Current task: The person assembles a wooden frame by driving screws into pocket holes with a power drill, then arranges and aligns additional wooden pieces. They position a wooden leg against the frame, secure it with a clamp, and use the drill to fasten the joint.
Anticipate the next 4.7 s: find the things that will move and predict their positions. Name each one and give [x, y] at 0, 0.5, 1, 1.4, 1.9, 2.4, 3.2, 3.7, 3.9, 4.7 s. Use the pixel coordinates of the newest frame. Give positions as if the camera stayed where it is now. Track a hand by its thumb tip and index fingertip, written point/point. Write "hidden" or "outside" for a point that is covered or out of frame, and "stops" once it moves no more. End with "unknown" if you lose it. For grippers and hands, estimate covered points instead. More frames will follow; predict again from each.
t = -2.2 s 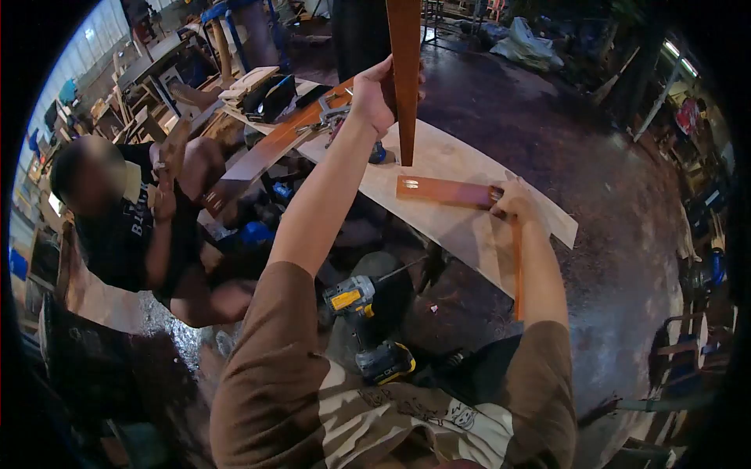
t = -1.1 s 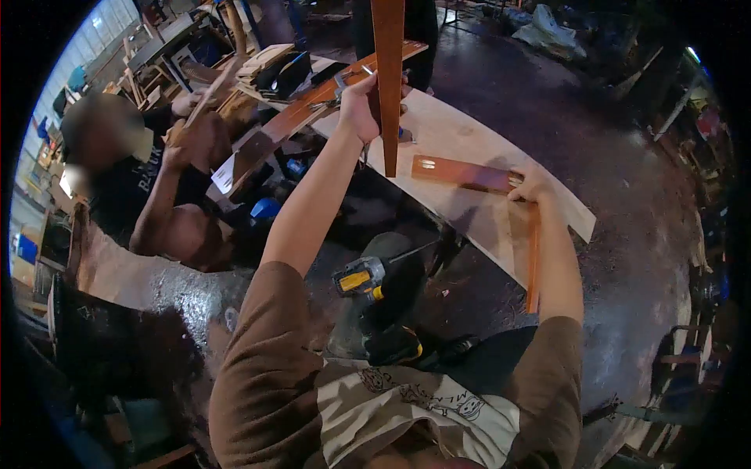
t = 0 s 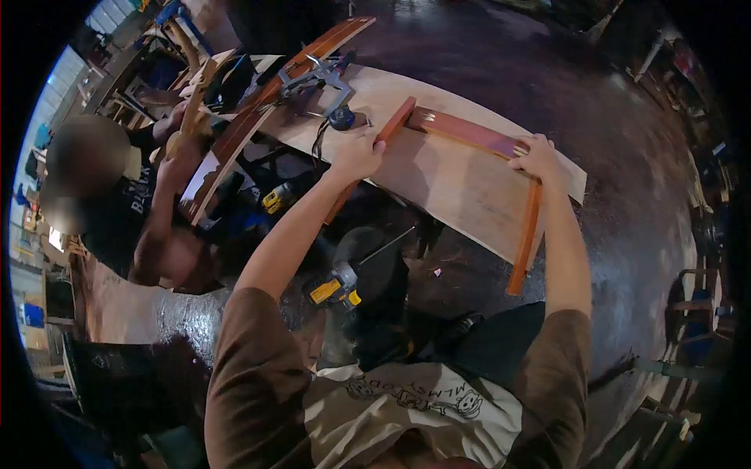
tapered wooden leg: [371, 158] [378, 159] [383, 155] [380, 159] [380, 163] [378, 161] [380, 160] [384, 159] [384, 160] [403, 144]
wooden rail with pocket holes: [467, 132] [469, 132] [470, 135] [469, 136] [467, 131] [471, 133] [483, 104] [504, 137] [496, 139] [480, 131]
left hand: [382, 140]/[376, 141] [411, 109]/[405, 104] [415, 95]/[415, 102] [416, 95]/[418, 99] [413, 95]/[416, 99] [416, 95]/[420, 98] [413, 94]/[415, 99] [415, 94]/[416, 100] [417, 94]/[421, 102] [417, 100]/[421, 107]
right hand: [515, 163]/[518, 136] [515, 163]/[519, 136] [515, 166]/[520, 138] [514, 168]/[520, 140] [459, 138]/[466, 110] [453, 135]/[459, 110] [470, 79]/[486, 58] [534, 128]/[561, 149] [526, 133]/[567, 154] [521, 158]/[537, 131]

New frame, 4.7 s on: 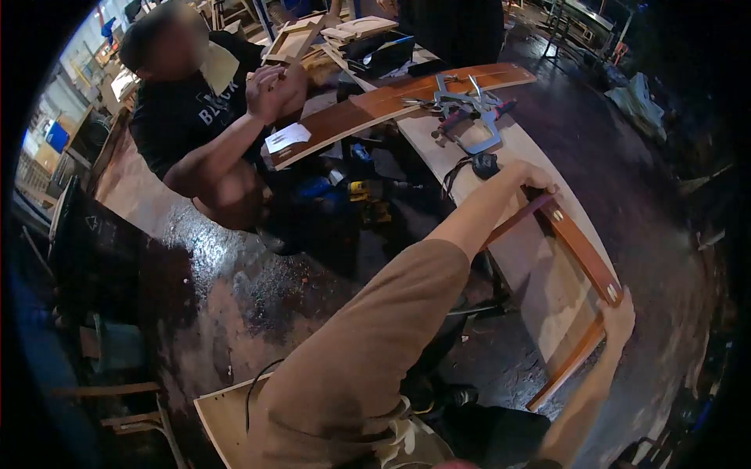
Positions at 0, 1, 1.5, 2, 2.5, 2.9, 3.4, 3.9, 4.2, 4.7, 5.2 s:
tapered wooden leg: [514, 219] [495, 224] [492, 223] [490, 222] [494, 224] [509, 222] stops
yellow and grey cordless drill: [413, 349] [413, 349] [413, 349] [413, 349] [413, 349] [413, 349] [408, 365] [680, 332] [647, 223] [623, 206] [573, 129]
left hand: [552, 191]/[550, 198] [558, 191]/[554, 193] [560, 192]/[555, 193] [557, 190]/[555, 193] [564, 188]/[555, 188] [515, 219]/[508, 202] [410, 366]/[400, 329] [550, 316]/[552, 284] [536, 195]/[530, 182] [506, 145]/[492, 129] [496, 143]/[486, 133]
right hand: [605, 299]/[628, 284] [561, 235]/[575, 217] [561, 234]/[573, 215] [561, 234]/[572, 215] [566, 232]/[578, 210] [446, 394]/[461, 374] [388, 396]/[423, 374] [687, 331]/[689, 307] [643, 227]/[647, 207] [622, 212]/[619, 192] [565, 129]/[565, 117]

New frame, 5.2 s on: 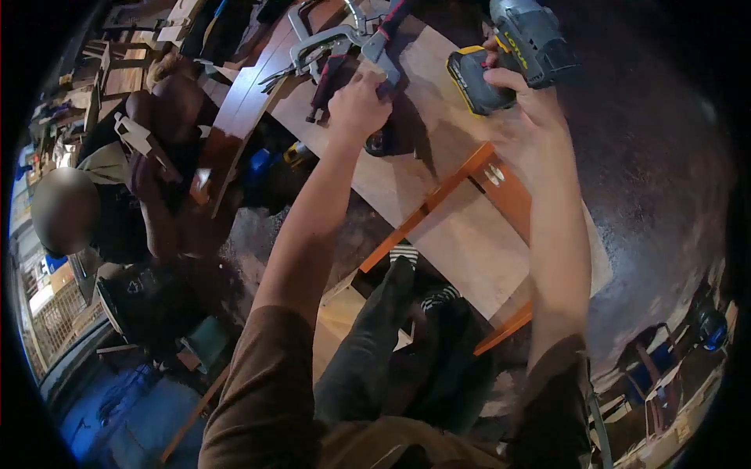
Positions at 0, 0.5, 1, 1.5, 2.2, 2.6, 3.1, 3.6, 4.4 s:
yellow and grey cordless drill: [512, 59] [492, 60] [485, 67] stops
locking C-clamp with red handle: [375, 45] [356, 24] [210, 28] outside [655, 419] [671, 318] [587, 171] [501, 139] [654, 279]
left hand: [390, 95]/[372, 82] [372, 66]/[355, 66] [191, 97]/[191, 96] outside [592, 439]/[594, 427] [484, 188]/[452, 171] [489, 191]/[460, 171] [492, 204]/[468, 179] [489, 186]/[455, 168]
right hand: [487, 72]/[488, 42] [467, 72]/[474, 41] [530, 110]/[542, 71] unknown

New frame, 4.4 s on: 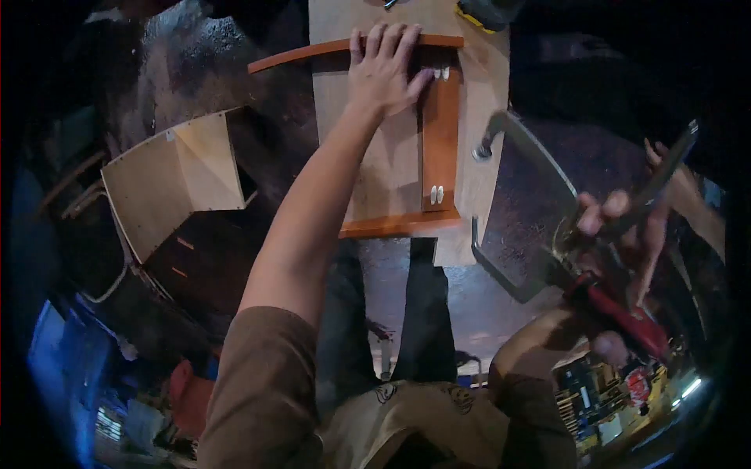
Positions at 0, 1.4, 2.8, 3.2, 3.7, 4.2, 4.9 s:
wooden rail with pocket holes: [440, 135] [440, 135] [435, 136] [423, 150] [405, 161] stops
tapered wooden leg: [393, 224] [393, 224] [393, 224] [383, 241] [359, 245] [356, 245] [344, 245]
locking C-clamp with red handle: [563, 252] [372, 372] [498, 253] [486, 214] [463, 230] [456, 233] [455, 231]
left hand: [431, 67]/[416, 26] [380, 402]/[369, 354] [468, 156]/[476, 126] [452, 175]/[459, 143] [432, 194]/[442, 158] [417, 208]/[422, 176] [388, 252]/[394, 232]
right hand: [611, 316]/[659, 229] [367, 420]/[429, 383] [449, 282]/[473, 265] [440, 235]/[461, 232] [414, 243]/[438, 244] [408, 241]/[431, 239] [407, 241]/[433, 236]

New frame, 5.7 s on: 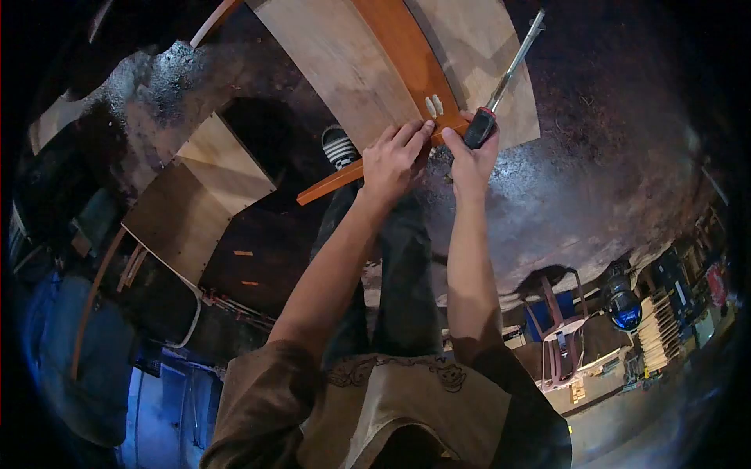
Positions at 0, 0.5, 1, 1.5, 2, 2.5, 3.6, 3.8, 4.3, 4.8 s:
tapered wooden leg: [375, 164] [369, 164] [364, 166] [364, 166] [361, 168] [361, 168] [359, 170] [360, 169] [359, 168] [367, 171]
locking C-clamp with red handle: [499, 91] [537, 219] [498, 263] [503, 257] [489, 223] [478, 195] [463, 185] [468, 181] [465, 189] [468, 196]
left hand: [425, 144]/[433, 120] [419, 146]/[424, 120] [418, 151]/[422, 123] [417, 150]/[421, 122] [415, 153]/[421, 123] [416, 153]/[420, 123] [415, 155]/[419, 125] [415, 156]/[419, 126] [417, 155]/[421, 126] [432, 150]/[430, 124]
right hand: [447, 126]/[476, 109] [508, 268]/[518, 238] [487, 323]/[482, 309] [490, 331]/[485, 297] [509, 301]/[494, 276] [500, 265]/[496, 250] [481, 234]/[493, 226] [488, 238]/[499, 229] [480, 253]/[484, 245] [475, 252]/[488, 250]

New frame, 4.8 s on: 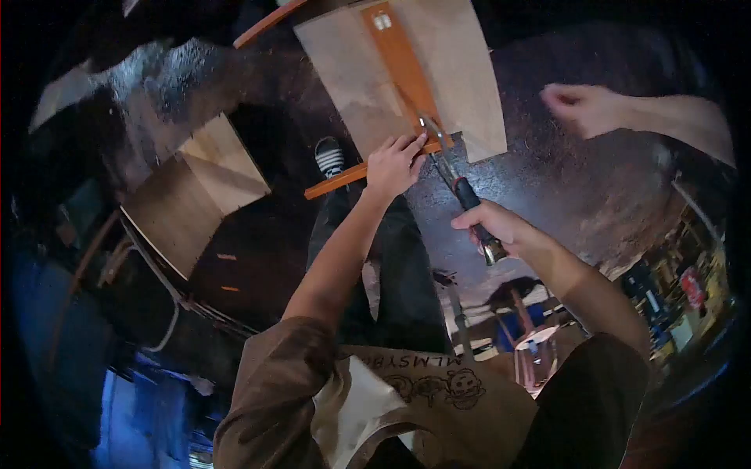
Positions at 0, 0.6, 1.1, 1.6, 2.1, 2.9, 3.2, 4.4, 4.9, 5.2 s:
tapered wooden leg: [373, 168] [376, 171] [381, 168] [377, 169] [373, 168] [373, 168] [374, 168] [373, 168] [370, 170] [358, 172]
locking C-clamp with red handle: [452, 182] [449, 185] [446, 186] [449, 184] [450, 184] [449, 182] [447, 182] [444, 181] [438, 184] [435, 187]
left hand: [424, 154]/[423, 135] [418, 159]/[423, 158] [426, 157]/[432, 152] [425, 151]/[428, 147] [419, 150]/[419, 146] [421, 149]/[422, 146] [423, 150]/[423, 146] [424, 149]/[423, 148] [419, 156]/[418, 153] [406, 201]/[393, 212]
right hand: [457, 220]/[466, 221] [453, 230]/[459, 225] [451, 230]/[452, 213] [456, 230]/[453, 209] [459, 232]/[455, 218] [456, 230]/[456, 220] [448, 228]/[455, 219] [450, 232]/[453, 219] [445, 221]/[450, 216] [451, 245]/[457, 203]

